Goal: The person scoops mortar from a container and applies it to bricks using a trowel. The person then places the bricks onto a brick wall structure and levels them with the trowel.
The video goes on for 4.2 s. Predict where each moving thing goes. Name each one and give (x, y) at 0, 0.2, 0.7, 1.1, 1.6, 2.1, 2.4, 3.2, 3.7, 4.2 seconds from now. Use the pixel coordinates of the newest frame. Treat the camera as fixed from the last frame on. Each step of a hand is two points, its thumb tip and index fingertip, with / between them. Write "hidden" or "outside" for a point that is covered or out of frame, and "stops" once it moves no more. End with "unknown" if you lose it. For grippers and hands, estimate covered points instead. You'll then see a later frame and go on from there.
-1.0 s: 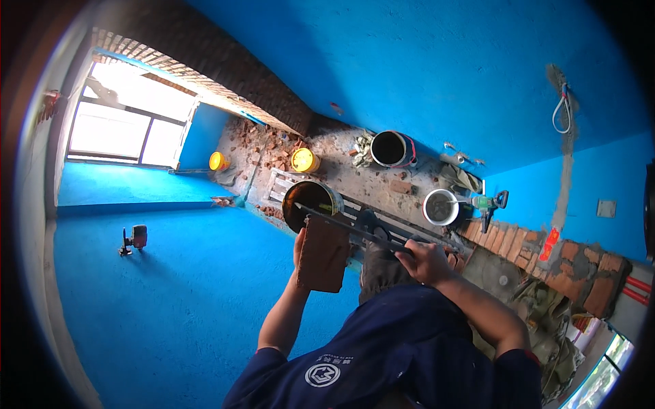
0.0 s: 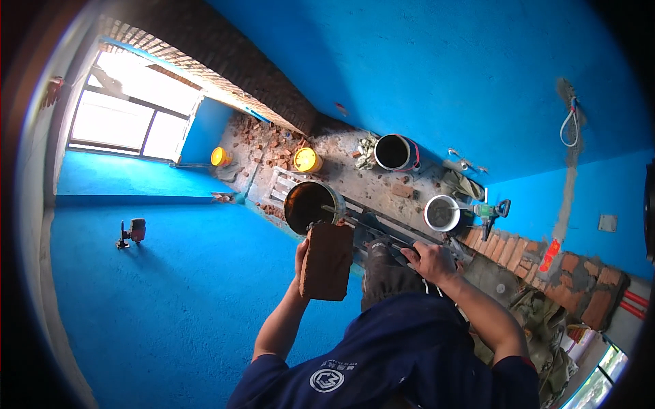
red clay brick: (327, 262) (321, 268) (325, 247) (316, 247) (315, 253) (318, 253) (297, 246) (283, 259) (309, 265) (325, 238)
metal bricklaying trowel: (375, 234) (359, 247) (372, 220) (370, 226) (360, 227) (362, 200) (360, 166) (414, 174) (343, 164) hidden
left hand: (306, 241)/(337, 234) (299, 245)/(332, 238) (345, 257)/(312, 222) (342, 245)/(308, 215) (340, 253)/(308, 225) (332, 254)/(304, 231) (279, 237)/(284, 225) (254, 265)/(265, 239) (338, 233)/(333, 225) (350, 213)/(343, 199)
right hand: (403, 253)/(418, 255) (401, 263)/(416, 262) (404, 248)/(415, 252) (395, 248)/(407, 250) (389, 249)/(401, 252) (380, 218)/(391, 225) (383, 186)/(396, 200) (434, 206)/(443, 224) (368, 207)/(370, 203) (359, 217)/(353, 198)

